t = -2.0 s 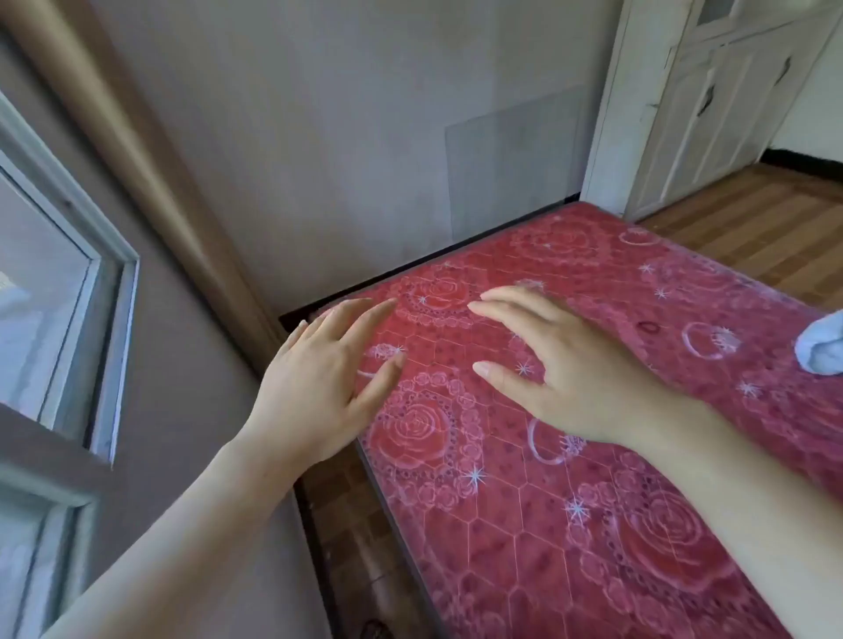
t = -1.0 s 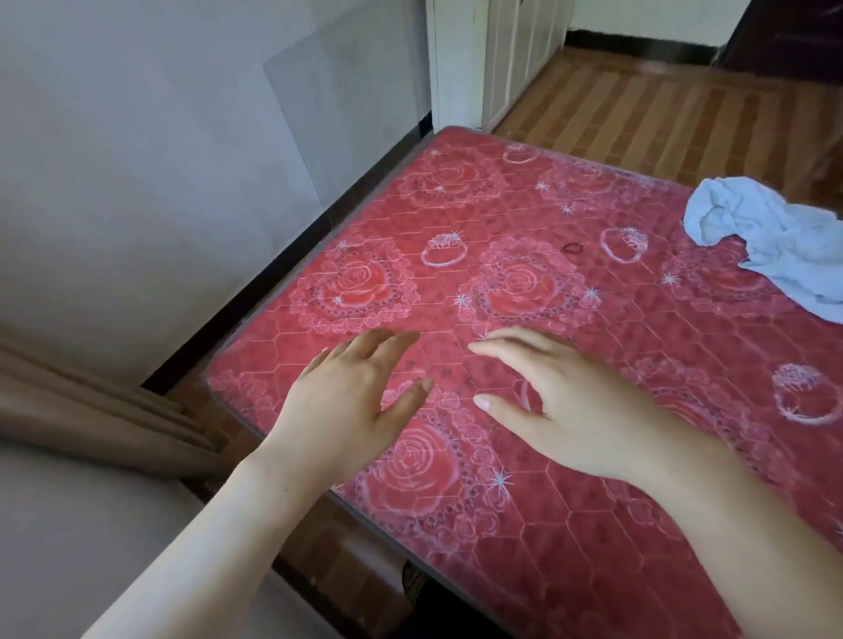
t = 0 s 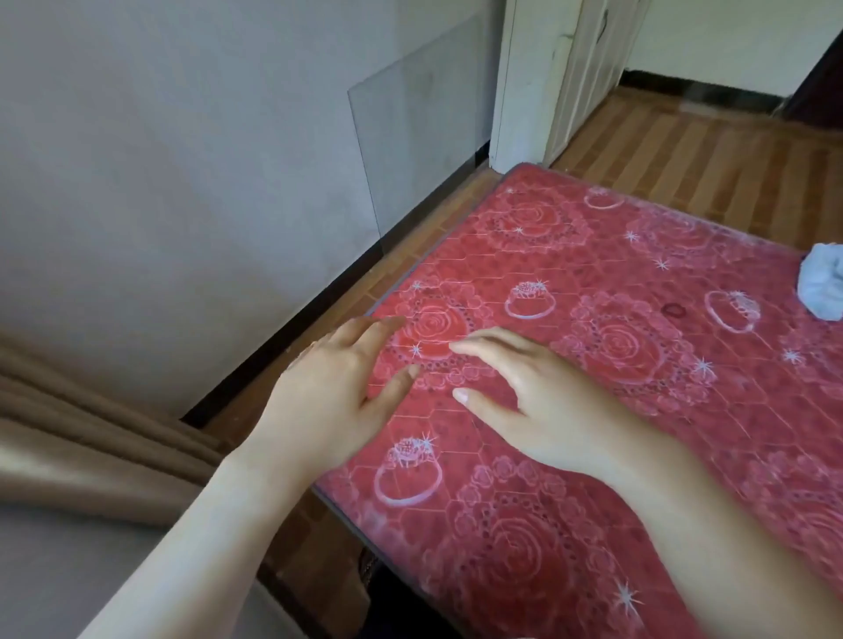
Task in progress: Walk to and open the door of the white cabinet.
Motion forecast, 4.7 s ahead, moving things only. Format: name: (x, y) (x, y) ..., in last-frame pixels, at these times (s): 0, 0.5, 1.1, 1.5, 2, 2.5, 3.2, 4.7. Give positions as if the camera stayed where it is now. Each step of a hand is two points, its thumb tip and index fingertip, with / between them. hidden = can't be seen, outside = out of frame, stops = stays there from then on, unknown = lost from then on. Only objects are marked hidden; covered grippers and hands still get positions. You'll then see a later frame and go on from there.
left hand: (420, 365)/(409, 314) (279, 294)/(286, 267) (163, 173)/(182, 157) (128, 165)/(156, 155) (58, 120)/(92, 113) (128, 96)/(158, 94) (342, 22)/(357, 21) outside
right hand: (451, 386)/(439, 335) (314, 295)/(318, 252) (160, 180)/(183, 154) (146, 178)/(168, 155) (71, 125)/(95, 107) (150, 108)/(172, 97) (352, 39)/(365, 29) outside

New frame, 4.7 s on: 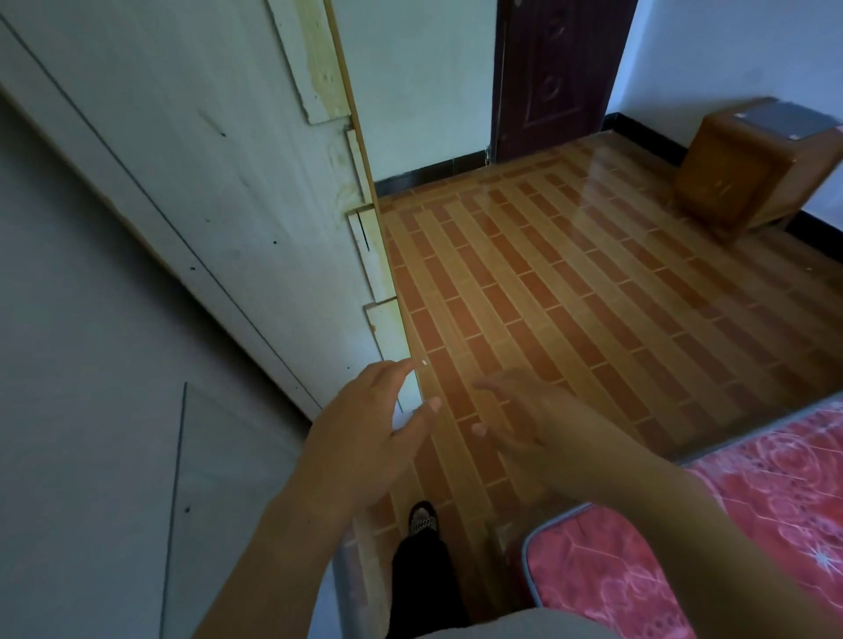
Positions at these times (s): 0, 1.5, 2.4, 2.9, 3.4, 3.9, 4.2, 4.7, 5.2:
left hand: (441, 397)/(425, 349) (565, 101)/(563, 97) (473, 24)/(468, 26) (428, 21)/(419, 24) (392, 11)/(381, 14) outside outside outside outside
right hand: (477, 426)/(461, 381) (579, 98)/(582, 89) (478, 30)/(474, 22) (436, 17)/(427, 15) (401, 17)/(395, 22) outside outside outside outside

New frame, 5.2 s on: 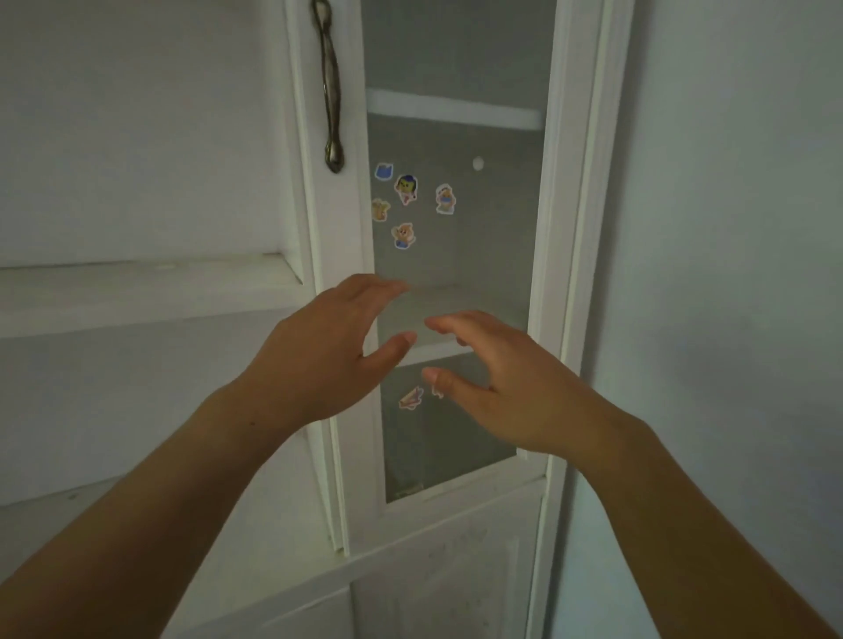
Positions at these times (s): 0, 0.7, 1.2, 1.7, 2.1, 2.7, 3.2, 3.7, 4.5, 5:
left hand: (419, 332)/(412, 276) (369, 200)/(347, 134) (246, 206)/(238, 141) outside unknown
right hand: (421, 364)/(419, 314) (379, 238)/(369, 182) (271, 232)/(260, 173) outside unknown

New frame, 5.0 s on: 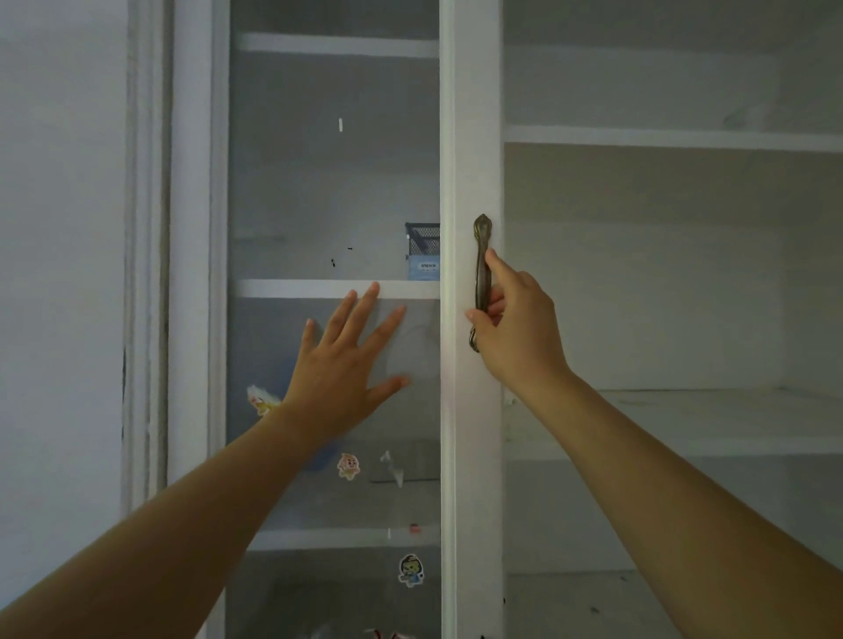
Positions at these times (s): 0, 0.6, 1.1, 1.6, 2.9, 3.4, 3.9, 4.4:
white glass-paneled cabinet door: (345, 283) (347, 294) (318, 293) (239, 300) (203, 289) (31, 298) outside (4, 354)
left hand: (411, 375)/(398, 302) (418, 425)/(397, 340) (391, 455)/(351, 334) (386, 576)/(290, 357) outside/(82, 400) unknown
right hand: (471, 305)/(489, 237) (466, 300)/(479, 213) (408, 294)/(429, 166) (211, 260)/(237, 80) (79, 356)/(158, 200) unknown

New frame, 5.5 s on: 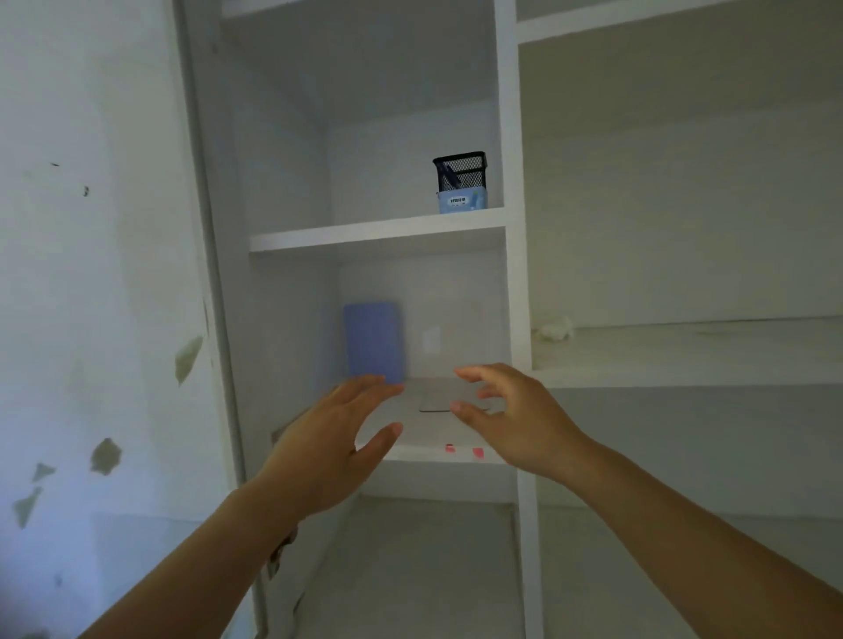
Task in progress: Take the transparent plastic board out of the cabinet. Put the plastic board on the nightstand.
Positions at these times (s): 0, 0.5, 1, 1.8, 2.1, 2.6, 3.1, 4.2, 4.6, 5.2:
transparent plastic board: (445, 379) (445, 379) (445, 379) (444, 368) (433, 372) (416, 373) outside hidden hidden hidden
left hand: (400, 428)/(406, 381) (403, 343)/(405, 330) (425, 335)/(415, 319) (422, 333)/(421, 318) (414, 332)/(414, 320) (393, 337)/(386, 319) (565, 518)/(563, 473) unknown
right hand: (447, 400)/(454, 363) (423, 337)/(434, 307) (436, 314)/(455, 289) (440, 313)/(443, 300) (436, 315)/(436, 297) (427, 315)/(419, 297) (707, 546)/(677, 499) unknown

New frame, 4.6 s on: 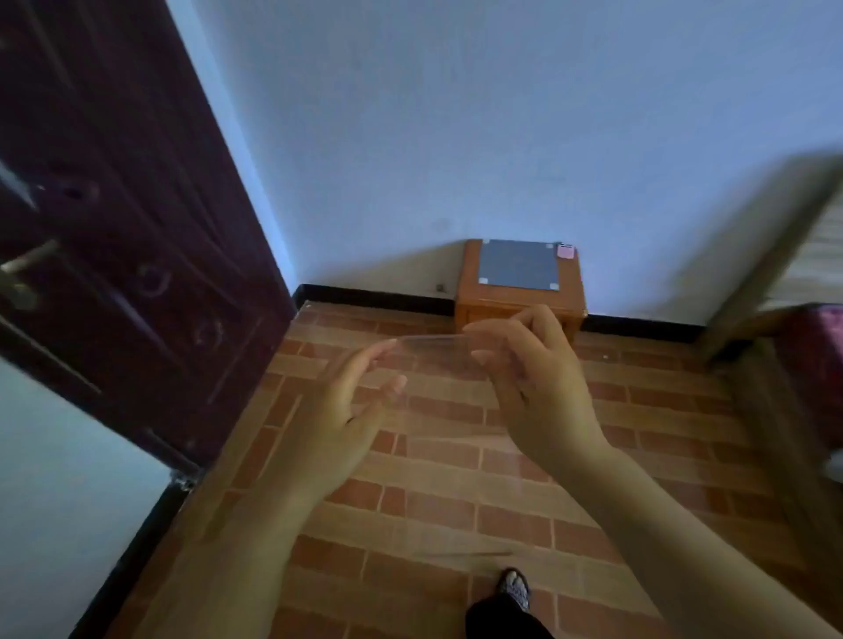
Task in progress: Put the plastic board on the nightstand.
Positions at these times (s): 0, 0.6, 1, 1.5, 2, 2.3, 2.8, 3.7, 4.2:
transparent plastic board: (458, 441) (629, 277) (586, 226) (556, 170) (541, 201) (534, 219) stops
left hand: (406, 375)/(404, 334) (611, 213)/(612, 194) (556, 181)/(551, 169) (536, 137)/(536, 131) (529, 175)/(527, 171) (524, 198)/(520, 195) (523, 208)/(519, 205) (539, 168)/(535, 165) (549, 125)/(549, 122)
right hand: (482, 349)/(464, 323) (665, 218)/(652, 207) (605, 178)/(598, 170) (576, 144)/(569, 143) (553, 184)/(548, 183) (542, 205)/(538, 203) (543, 210)/(538, 208) (559, 172)/(562, 168) (571, 140)/(583, 135)

